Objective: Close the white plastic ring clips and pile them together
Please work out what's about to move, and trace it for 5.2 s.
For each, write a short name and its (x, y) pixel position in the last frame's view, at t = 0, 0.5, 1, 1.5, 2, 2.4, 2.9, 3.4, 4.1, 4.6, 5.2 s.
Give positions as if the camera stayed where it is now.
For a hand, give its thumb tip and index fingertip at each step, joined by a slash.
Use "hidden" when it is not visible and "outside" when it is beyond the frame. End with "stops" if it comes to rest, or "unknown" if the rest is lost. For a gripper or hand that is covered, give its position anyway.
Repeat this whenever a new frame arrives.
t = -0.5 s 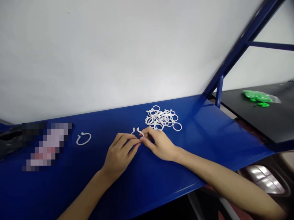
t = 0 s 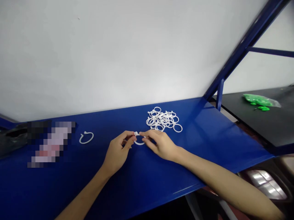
white plastic ring clip: (86, 137) (86, 137) (90, 135) (122, 132) (131, 138) (140, 140) (140, 145) hidden hidden hidden hidden
left hand: (136, 136)/(136, 136) (137, 138)/(137, 139) (95, 132)/(88, 133) (123, 133)/(123, 129) (127, 135)/(124, 138) (136, 137)/(135, 138) (136, 140)/(139, 144) (133, 136)/(135, 137) (132, 136)/(130, 130) (131, 137)/(129, 131) (132, 135)/(129, 129)
right hand: (144, 140)/(140, 136) (143, 140)/(138, 139) (163, 114)/(160, 111) (155, 121)/(152, 116) (140, 145)/(139, 139) (143, 138)/(141, 137) (144, 144)/(142, 147) (164, 114)/(161, 112) (139, 159)/(136, 144) (139, 166)/(136, 147) (175, 110)/(146, 112)

